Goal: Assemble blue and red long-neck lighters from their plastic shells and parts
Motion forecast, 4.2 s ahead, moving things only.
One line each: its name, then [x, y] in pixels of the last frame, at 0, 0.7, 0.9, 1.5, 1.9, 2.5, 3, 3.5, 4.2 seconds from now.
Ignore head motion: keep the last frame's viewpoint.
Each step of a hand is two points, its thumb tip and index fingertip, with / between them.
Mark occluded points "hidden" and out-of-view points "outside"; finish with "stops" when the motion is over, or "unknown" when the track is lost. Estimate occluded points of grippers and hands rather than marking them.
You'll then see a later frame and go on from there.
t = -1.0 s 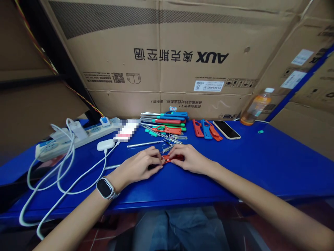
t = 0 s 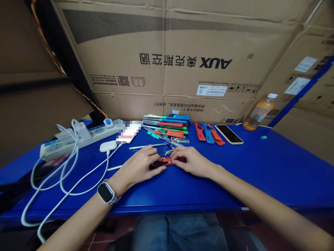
red lighter body shell: [168, 161] [168, 161] [172, 161] [174, 161] stops
metal lighter neck with fuel tank: [115, 168] [118, 166] [118, 166] [121, 165] [121, 166] [122, 165] [119, 165] [156, 159] [162, 159]
left hand: [166, 167]/[161, 165] [164, 155]/[163, 156] [170, 158]/[172, 153] [170, 158]/[169, 160] [172, 164]/[173, 158] [171, 166]/[173, 163] [169, 168]/[168, 160] [167, 168]/[165, 156] [161, 156]/[160, 154]
right hand: [173, 161]/[172, 164] [176, 156]/[176, 158] [177, 156]/[177, 156] [177, 158]/[174, 156] [179, 160]/[179, 158] [180, 160]/[177, 160] [180, 160]/[177, 157] [171, 140]/[171, 142] [165, 133]/[165, 134]

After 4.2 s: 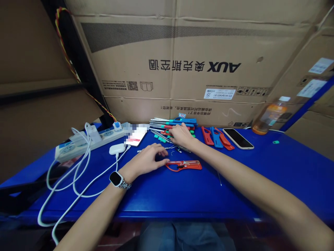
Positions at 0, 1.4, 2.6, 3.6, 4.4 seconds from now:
red lighter body shell: [184, 165] [184, 166] [184, 166] [183, 166] [178, 169]
green plastic trigger: hidden [175, 136] [174, 152] [175, 165] [179, 166]
left hand: [169, 160]/[167, 157] [166, 145]/[171, 139] [172, 153]/[177, 150] [172, 163]/[176, 165] [174, 164]/[174, 164]
right hand: [171, 137]/[172, 137] [177, 137]/[178, 139] [175, 152]/[178, 152] [188, 171]/[185, 172] [177, 167]/[175, 163]

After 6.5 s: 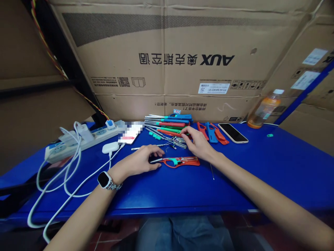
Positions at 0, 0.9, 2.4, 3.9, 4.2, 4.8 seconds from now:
red lighter cover shell: [188, 137] [175, 158] [180, 154] [183, 152] [183, 163] [184, 163]
left hand: [161, 165]/[164, 157] [161, 162]/[163, 160] [169, 163]/[174, 162] [170, 172]/[171, 157] [168, 174]/[168, 156] [166, 163]/[166, 163]
right hand: [183, 135]/[181, 136] [179, 143]/[180, 149] [180, 160]/[179, 151] [182, 160]/[184, 152] [181, 172]/[180, 160] [181, 171]/[179, 161]

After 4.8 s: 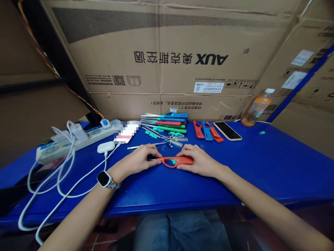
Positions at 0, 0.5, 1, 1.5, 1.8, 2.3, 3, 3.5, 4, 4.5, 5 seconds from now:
red lighter body shell: [177, 162] [178, 160] [178, 160] [177, 160] [174, 156] [171, 156] [177, 158] [174, 159] [167, 159] stops
metal lighter neck with fuel tank: [153, 160] hidden hidden hidden [152, 151] [124, 153] [126, 157] [120, 160] [140, 161] stops
green plastic trigger: [173, 162] [173, 159] [173, 159] [173, 160] hidden hidden hidden hidden [161, 157] stops
red lighter cover shell: [180, 160] [181, 158] [181, 157] [180, 158] [176, 154] [173, 155] hidden hidden hidden hidden hidden
purple-handled screwdriver: [202, 148] [202, 148] [202, 148] [202, 148] [203, 150] [204, 153] [206, 157] [192, 144] [173, 134] [177, 134] [181, 134]
left hand: [162, 161]/[163, 161] [163, 159]/[163, 160] [164, 159]/[162, 160] [164, 159]/[161, 161] [160, 153]/[159, 153] [158, 157]/[156, 157] [176, 160]/[175, 153] [176, 154]/[173, 151] [160, 142]/[158, 145] [163, 149]/[161, 147] [167, 149]/[164, 152]
right hand: [177, 168]/[176, 159] [179, 163]/[177, 158] [179, 162]/[177, 156] [179, 164]/[181, 158] [178, 161]/[183, 157] [179, 161]/[172, 153] [198, 145]/[200, 143] [184, 136]/[189, 142] [168, 136]/[171, 134] [173, 133]/[177, 132] [178, 134]/[181, 134]

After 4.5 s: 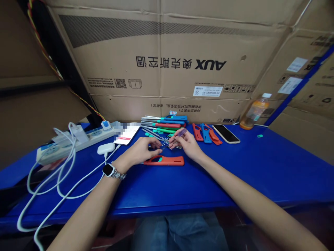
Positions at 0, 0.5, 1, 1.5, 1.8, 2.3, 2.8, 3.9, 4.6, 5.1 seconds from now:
metal lighter neck with fuel tank: [139, 163] [139, 163] [139, 163] [127, 162] [124, 164] stops
purple-handled screwdriver: [176, 137] [181, 137] [181, 135] [193, 133] [188, 135] [184, 136] [182, 137] [183, 136] [183, 139] [184, 139]
left hand: [162, 151]/[161, 149] [166, 151]/[164, 155] [166, 150]/[167, 153] [182, 164]/[179, 160] [180, 159]/[175, 157] [179, 159]/[176, 157] [181, 132]/[178, 132] [186, 129]/[189, 129] [189, 130]/[185, 132] [187, 131]/[186, 130]
right hand: [172, 136]/[176, 135] [178, 137]/[180, 136] [177, 135]/[179, 136] [185, 133]/[189, 138] [180, 137]/[184, 140] [177, 138]/[181, 142] unknown

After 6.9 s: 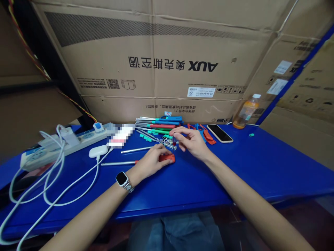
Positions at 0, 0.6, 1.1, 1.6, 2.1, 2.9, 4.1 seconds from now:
red lighter body shell: [164, 158] [165, 159] [160, 160] [173, 156] [172, 146] [133, 137] [151, 147]
metal lighter neck with fuel tank: [118, 163] [119, 163] [111, 164] [129, 148] [148, 122] [149, 116] [172, 136]
green plastic trigger: hidden hidden [152, 158] [161, 150] [171, 142] hidden hidden
purple-handled screwdriver: [175, 140] [176, 137] [191, 159] hidden hidden hidden [189, 156]
left hand: [175, 160]/[173, 157] [175, 161]/[174, 157] [158, 168]/[159, 156] [166, 160]/[172, 154] [162, 138]/[161, 145] [142, 132]/[140, 136] [157, 146]/[153, 151]
right hand: [175, 134]/[172, 137] [172, 140]/[176, 137] [180, 147]/[186, 151] [168, 156]/[171, 148] [172, 148]/[172, 149] [148, 142]/[149, 140] [183, 132]/[182, 131]

